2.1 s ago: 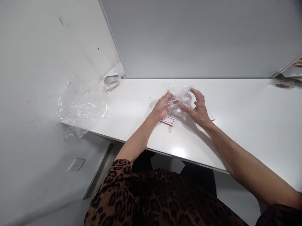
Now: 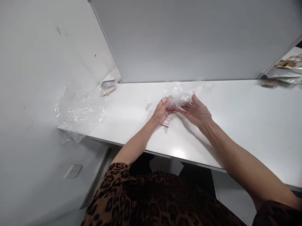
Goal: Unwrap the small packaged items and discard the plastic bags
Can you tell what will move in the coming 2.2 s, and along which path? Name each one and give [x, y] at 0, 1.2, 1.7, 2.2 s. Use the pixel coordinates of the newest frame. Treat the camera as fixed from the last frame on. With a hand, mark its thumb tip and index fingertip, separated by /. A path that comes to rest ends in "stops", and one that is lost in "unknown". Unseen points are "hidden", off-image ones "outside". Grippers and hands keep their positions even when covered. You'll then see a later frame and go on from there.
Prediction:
clear plastic bag: [182, 95] [186, 97] [184, 115] [186, 105]
round wrapped reddish snack: hidden [161, 99] [170, 103] hidden
round wrapped brown snack: hidden [169, 99] [171, 102] [174, 104]
left hand: [172, 97]/[172, 96] [164, 95]/[166, 95] [176, 103]/[179, 101] [180, 104]/[183, 103]
right hand: [194, 93]/[187, 96] [212, 85]/[212, 88] [180, 107]/[185, 110] [179, 96]/[187, 100]

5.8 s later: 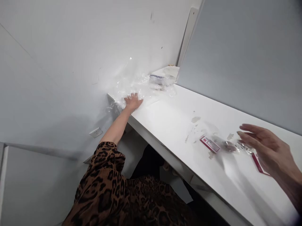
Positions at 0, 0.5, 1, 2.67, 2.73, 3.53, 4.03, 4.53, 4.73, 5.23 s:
clear plastic bag: [132, 95] [127, 93] [122, 92] hidden hidden hidden hidden hidden hidden hidden
small red and white box: [209, 144] [209, 144] [209, 144] [209, 144] [209, 144] [260, 161] outside hidden hidden hidden
small red and white box: [260, 164] [260, 164] [260, 164] [260, 164] [260, 164] [271, 169] outside hidden hidden hidden
round wrapped brown snack: [244, 144] [244, 144] [244, 144] [244, 144] [244, 144] [244, 144] [244, 144] [244, 144] [244, 144] [251, 140]
heap of clear plastic bags: [128, 88] [124, 87] [120, 85] [133, 73] [136, 77] stops
plastic-wrapped purple packet: [158, 79] [158, 79] hidden [199, 108] stops
gold and red sachet: [158, 88] [158, 88] hidden [194, 118] stops
right hand: [238, 132]/[238, 127] [163, 74]/[170, 69] unknown

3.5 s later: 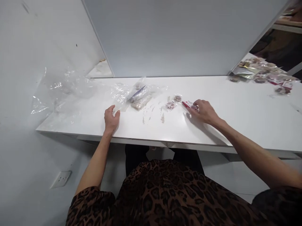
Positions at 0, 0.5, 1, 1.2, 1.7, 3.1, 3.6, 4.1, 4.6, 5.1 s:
small red and white box: [187, 107] [221, 101] hidden hidden hidden hidden hidden hidden hidden hidden
small red and white box: [193, 107] [225, 100] hidden hidden hidden hidden hidden hidden hidden hidden
clear plastic bag: [120, 95] [120, 95] [120, 95] [120, 95] [120, 95] [120, 95] [120, 95] [120, 95] [132, 97] [131, 103]
left hand: [118, 111]/[115, 105] [117, 111]/[113, 108] [117, 111]/[112, 107] [118, 111]/[114, 107] [119, 111]/[116, 105] [120, 111]/[115, 107] [118, 112]/[116, 105] [125, 104]/[113, 98] [143, 112]/[145, 111] [133, 115]/[126, 108]
right hand: [188, 108]/[192, 107] [221, 101]/[230, 105] [247, 58]/[251, 64] [223, 76]/[227, 79] [174, 103]/[177, 97] unknown

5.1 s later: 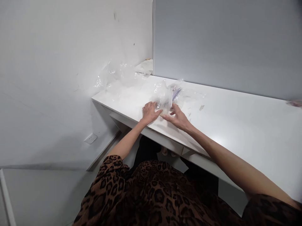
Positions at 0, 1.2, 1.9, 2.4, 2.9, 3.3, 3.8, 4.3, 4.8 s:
plastic-wrapped purple packet: [176, 94] [176, 94] [176, 94] [176, 94] [176, 94] [176, 94] [173, 92] [153, 96] [151, 97]
clear plastic bag: [163, 98] [291, 69] [222, 78] [124, 91] [129, 93] stops
round wrapped pink candy: hidden [206, 109] [206, 109] [206, 109] [206, 110] [234, 122] [233, 124] [232, 126] [232, 126]
gold and red sachet: [175, 103] [175, 103] [175, 103] [175, 103] [175, 103] [175, 103] [175, 103] [181, 104] [192, 108]
clear plastic bag: [181, 99] [181, 99] [181, 99] [181, 99] [181, 99] [181, 99] [181, 99] [182, 103] [195, 109]
left hand: [160, 110]/[156, 101] [207, 110]/[196, 101] [174, 89]/[175, 89] [109, 98]/[110, 94] [118, 97]/[107, 96] [147, 98]/[141, 88] [175, 97]/[171, 92] [151, 93]/[139, 90] [195, 103]/[195, 106]
right hand: [163, 114]/[168, 104] outside/[287, 87] unknown

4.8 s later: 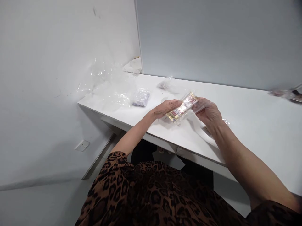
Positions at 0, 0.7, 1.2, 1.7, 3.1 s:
gold and red sachet: [182, 107] [182, 99] [186, 110] [178, 105] [182, 109]
gold sachet with black stripe: [181, 110] [180, 99] [187, 112] [179, 106] [184, 110]
clear plastic bag: [185, 108] [189, 102] [202, 97] [188, 118] [194, 120]
left hand: [184, 102]/[185, 104] [179, 91]/[187, 96] [180, 96]/[189, 100] [177, 96]/[178, 94] [191, 96]/[190, 101]
right hand: [195, 98]/[197, 99] [207, 91]/[199, 98] [234, 84]/[228, 91] [227, 101]/[209, 106] [200, 97]/[204, 101]

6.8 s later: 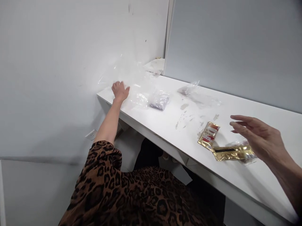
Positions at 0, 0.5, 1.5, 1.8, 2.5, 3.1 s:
small reddish item in clear plastic: [188, 90] [188, 90] [198, 105] [204, 109] [219, 119] [212, 123]
left hand: [130, 86]/[124, 83] [132, 91]/[122, 83] [199, 92]/[202, 98] unknown
right hand: [230, 124]/[230, 117] [198, 105]/[202, 97] [200, 124]/[196, 123] [234, 105]/[248, 100] [240, 108]/[238, 116] [232, 112]/[232, 115]

